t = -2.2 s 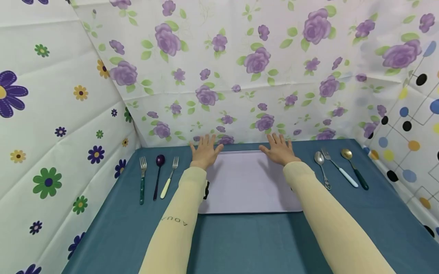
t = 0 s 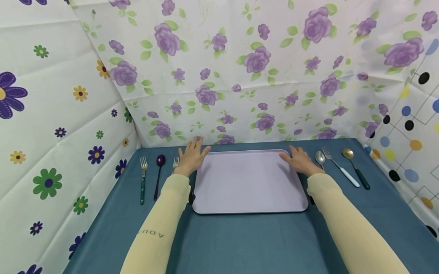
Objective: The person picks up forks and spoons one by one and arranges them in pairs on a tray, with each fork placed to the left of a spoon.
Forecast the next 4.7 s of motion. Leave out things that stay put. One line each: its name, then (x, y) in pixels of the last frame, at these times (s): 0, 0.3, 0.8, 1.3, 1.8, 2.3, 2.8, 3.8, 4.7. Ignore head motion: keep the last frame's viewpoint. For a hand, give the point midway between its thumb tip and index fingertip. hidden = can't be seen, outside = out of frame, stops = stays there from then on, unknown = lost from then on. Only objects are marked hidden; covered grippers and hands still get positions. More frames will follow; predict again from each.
right hand: (282, 149) (284, 152) (284, 155) (284, 158) (285, 159) (287, 163) (288, 166) stops

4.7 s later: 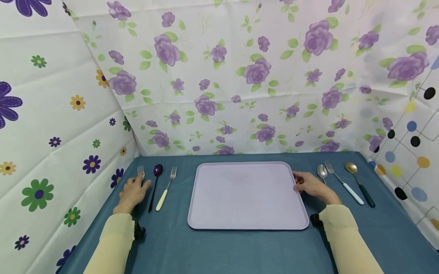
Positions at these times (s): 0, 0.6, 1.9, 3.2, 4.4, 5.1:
green-handled fork: (139, 191) (139, 190) (139, 190) (156, 183) (175, 178) (185, 180)
left hand: (145, 176) (139, 182) (141, 185) (158, 168) (177, 168) (187, 171)

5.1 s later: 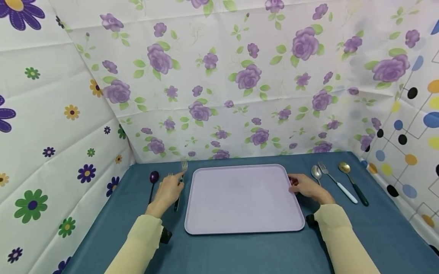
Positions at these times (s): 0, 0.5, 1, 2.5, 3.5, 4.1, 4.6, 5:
green-handled fork: (180, 185) (186, 187) (191, 188) (201, 196) stops
left hand: (182, 176) (188, 179) (193, 181) (203, 188) (204, 191) (204, 194) (203, 186) (201, 184)

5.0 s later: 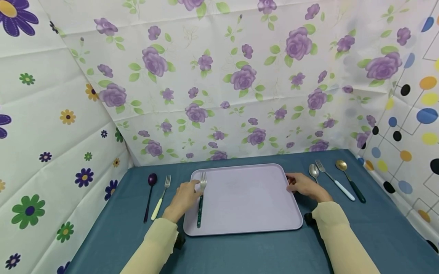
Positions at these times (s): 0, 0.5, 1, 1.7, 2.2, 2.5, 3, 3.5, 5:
left hand: (199, 185) (190, 182) (183, 182) (169, 183) (163, 183) (159, 182) (154, 184) (152, 189) (150, 190)

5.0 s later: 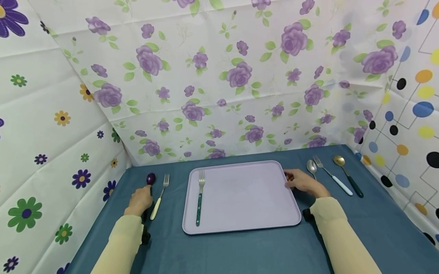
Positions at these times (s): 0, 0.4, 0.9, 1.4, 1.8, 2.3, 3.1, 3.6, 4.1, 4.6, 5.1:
dark purple spoon: (147, 196) (147, 197) (148, 194) (151, 191) (155, 189) (161, 186) (176, 184) (182, 184) (191, 187) (196, 189) (201, 191)
left hand: (149, 190) (148, 190) (149, 188) (153, 185) (158, 182) (163, 179) (177, 177) (183, 176) (191, 180) (196, 182) (201, 183)

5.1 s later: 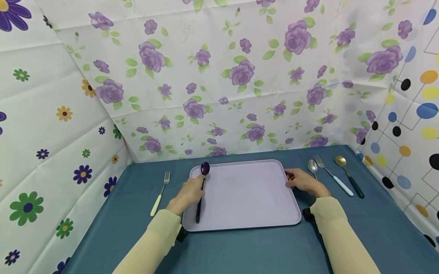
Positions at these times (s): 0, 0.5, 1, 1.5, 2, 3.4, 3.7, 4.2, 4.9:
dark purple spoon: (202, 189) (207, 191) (209, 193) stops
left hand: (202, 181) (207, 183) (208, 186) (209, 188) (210, 189) (208, 186) (203, 176) (201, 174) (187, 173)

